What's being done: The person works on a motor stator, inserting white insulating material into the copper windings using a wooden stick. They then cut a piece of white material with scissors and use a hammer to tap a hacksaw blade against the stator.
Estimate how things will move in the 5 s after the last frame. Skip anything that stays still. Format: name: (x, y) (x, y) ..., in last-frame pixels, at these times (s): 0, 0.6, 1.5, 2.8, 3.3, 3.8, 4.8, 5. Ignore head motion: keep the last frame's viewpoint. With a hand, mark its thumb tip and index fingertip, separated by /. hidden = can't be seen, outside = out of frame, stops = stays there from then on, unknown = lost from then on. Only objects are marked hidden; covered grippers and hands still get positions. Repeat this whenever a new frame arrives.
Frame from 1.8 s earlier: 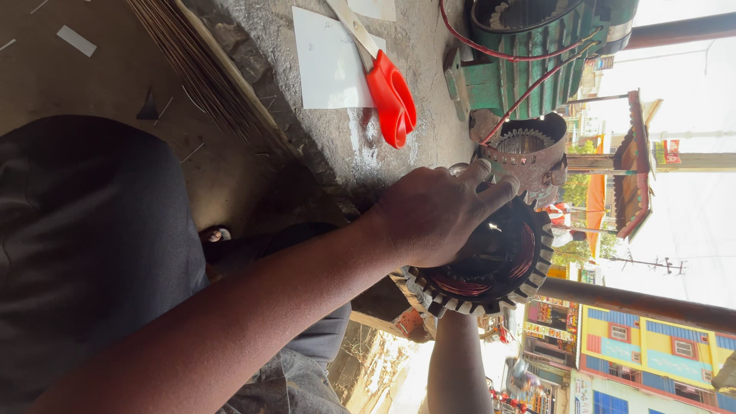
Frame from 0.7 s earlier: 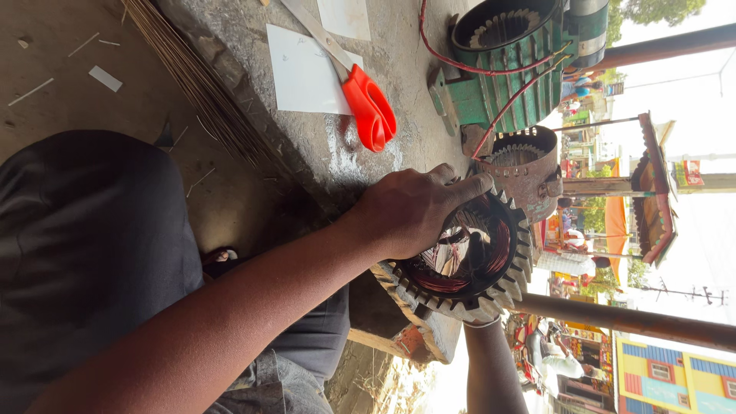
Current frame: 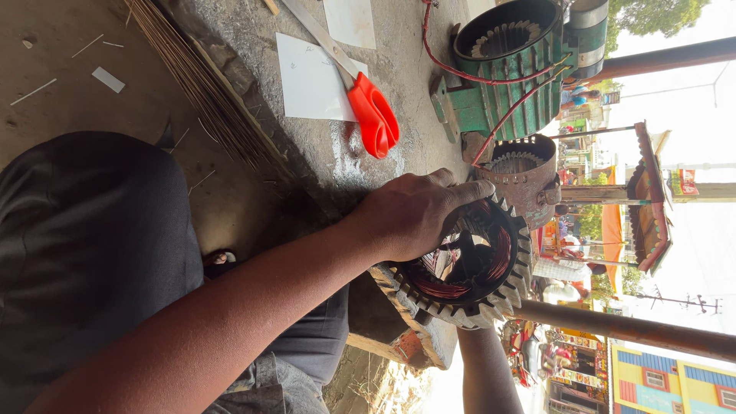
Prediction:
finned motor stator with copper windings: (460, 255) (461, 257) (461, 259) (464, 258) (461, 258) (461, 259) (450, 255) (441, 257)
left hand: (452, 224)/(484, 185) (445, 217)/(486, 187) (444, 216)/(489, 185) (451, 224)/(485, 189) (444, 210)/(488, 187) (450, 214)/(488, 187) (446, 213)/(480, 181) (483, 259)/(509, 203)
right hand: (463, 241)/(482, 221) (476, 246)/(495, 224) (474, 246)/(493, 224) (469, 243)/(485, 220) (487, 249)/(492, 222) (459, 243)/(490, 224) (466, 244)/(479, 224) (451, 203)/(459, 175)

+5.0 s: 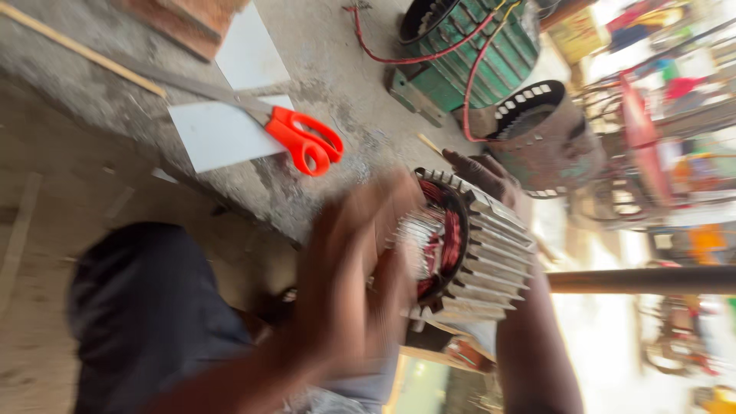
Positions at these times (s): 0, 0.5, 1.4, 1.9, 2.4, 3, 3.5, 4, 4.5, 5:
finned motor stator with copper windings: (466, 247) (450, 249) (359, 250) (392, 246) (313, 220) (294, 184) (398, 195) (368, 254) (360, 233) (352, 212)
left hand: (425, 247)/(420, 182) (537, 323)/(537, 274) (457, 291)/(428, 277) (534, 366)/(533, 294) (465, 321)/(450, 240) (429, 228)/(417, 161) (212, 233)/(209, 197) (270, 271)/(267, 261) (278, 253)/(271, 247) unknown
right hand: (460, 188)/(459, 156) (500, 199)/(487, 166) (453, 263)/(476, 202) (445, 269)/(457, 205) (439, 235)/(456, 197) (421, 222)/(457, 190) (446, 246)/(470, 205) (456, 161)/(440, 165) (468, 146)/(426, 133) unknown

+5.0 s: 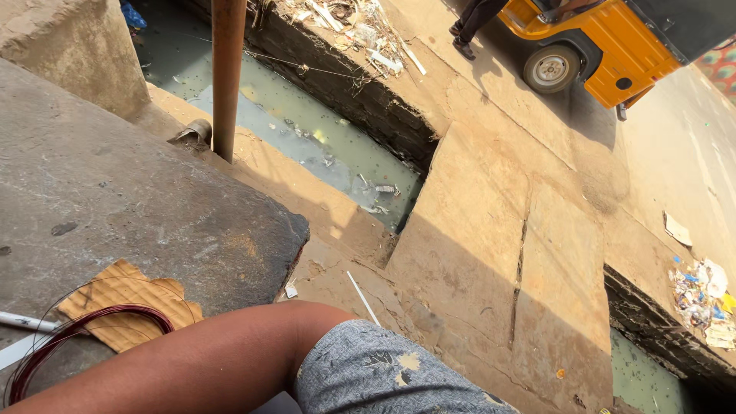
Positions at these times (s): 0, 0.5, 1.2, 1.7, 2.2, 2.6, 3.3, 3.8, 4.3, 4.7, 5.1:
short wooden stick: outside outside outside outside outside outside outside outside outside (179, 175) (101, 216)

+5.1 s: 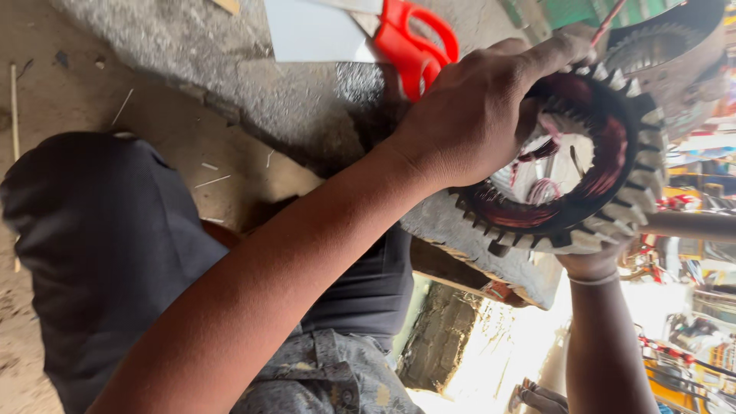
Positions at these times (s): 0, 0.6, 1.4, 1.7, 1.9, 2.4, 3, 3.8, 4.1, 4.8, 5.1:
finned motor stator with copper windings: (558, 159) (557, 163) (561, 166) (561, 164) (559, 164) (553, 163) (548, 164) (551, 163) (554, 166) (551, 164) (545, 165)
short wooden stick: (584, 203) (552, 135) hidden hidden hidden hidden hidden hidden hidden hidden hidden
left hand: (538, 103)/(596, 30) (519, 106)/(589, 42) (524, 111)/(570, 70) (537, 129)/(511, 125) (539, 145)/(511, 139) (536, 145)/(531, 128) (525, 139)/(513, 127) (523, 143)/(506, 138) (526, 163)/(525, 159) (526, 172)/(476, 170) (530, 173)/(486, 173)
right hand: (555, 190)/(593, 156) (545, 169)/(580, 137) (549, 220)/(589, 207) (610, 194)/(609, 180) (581, 191)/(596, 172) (534, 145)/(556, 125) (524, 138)/(548, 116) (538, 131)/(561, 105) (535, 144)/(558, 119) (545, 165)/(565, 137) (537, 160)/(559, 133)

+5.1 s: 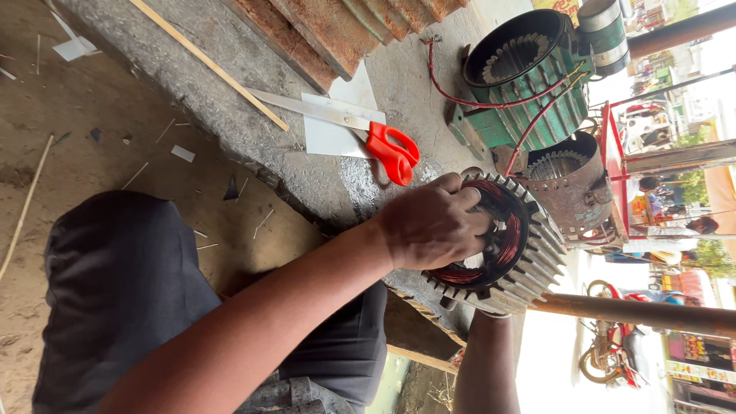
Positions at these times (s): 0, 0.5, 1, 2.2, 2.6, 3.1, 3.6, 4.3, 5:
finned motor stator with copper windings: (492, 244) (491, 242) (499, 245) (461, 224) (503, 245) stops
red-handled scissors: (375, 135) (375, 135) (375, 135) (375, 135) (375, 135) (336, 137) (338, 208) (335, 271) (332, 279)
white insulation sheet with pen marks: (338, 129) (338, 129) (338, 129) (338, 129) (338, 129) (338, 129) (353, 167) (347, 186) (305, 200)
left hand: (478, 245)/(445, 243) (469, 198)/(489, 154) (460, 199)/(496, 173) (435, 191)/(448, 162) (220, 47)/(202, 32) (287, 150)/(277, 91) (284, 160)/(276, 116) (257, 179)/(247, 158) (191, 189)/(183, 146)
right hand: (489, 242)/(505, 222) (492, 218)/(502, 189) (502, 224)/(510, 197) (517, 221)/(536, 196) (383, 240)/(414, 192) (342, 170)/(357, 127) (330, 227)/(356, 193) (386, 314)/(344, 278) (351, 312)/(312, 277)

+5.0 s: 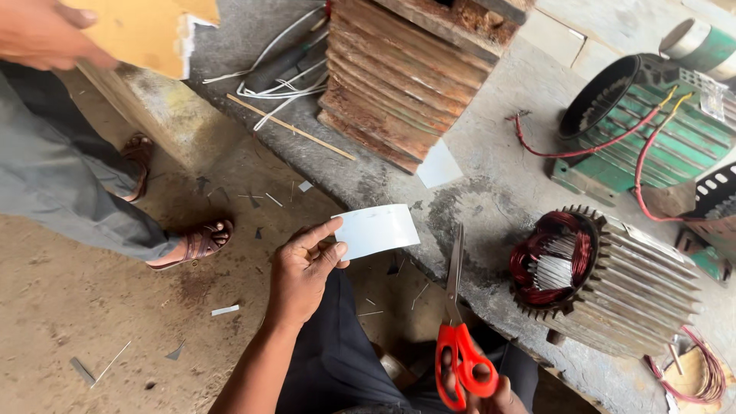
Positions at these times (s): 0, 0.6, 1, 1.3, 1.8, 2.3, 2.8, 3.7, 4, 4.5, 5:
red-handled scissors: (453, 328) (423, 363) (426, 364) (437, 354) (433, 353) (401, 310) (444, 295) (428, 343) (401, 340) (398, 318) (406, 311)
white insulation sheet with pen marks: (376, 231) (428, 222) (477, 229) stops
plain white insulation sheet: (438, 166) (438, 166) (435, 146) (444, 156) (465, 179) (431, 206) (379, 181) (389, 205) (427, 225) (424, 223) (440, 219)
left hand: (343, 246)/(340, 222) (379, 227)/(380, 197) (463, 185)/(454, 165) (462, 158)/(461, 152) (417, 184)/(420, 166) (387, 212)/(384, 174) (359, 234)/(330, 188) (338, 227)/(341, 201) (385, 238)/(385, 207) (385, 237)/(383, 203) (397, 224)/(398, 192)
right hand: (472, 362)/(438, 327) (455, 395)/(421, 366) (458, 397)/(424, 369) (445, 366)/(412, 345) (436, 382)/(400, 364) (408, 346)/(388, 336) (418, 321)/(414, 303) (417, 396)/(410, 372) (405, 375)/(391, 367) (397, 347)/(385, 346) (402, 342)/(393, 342)

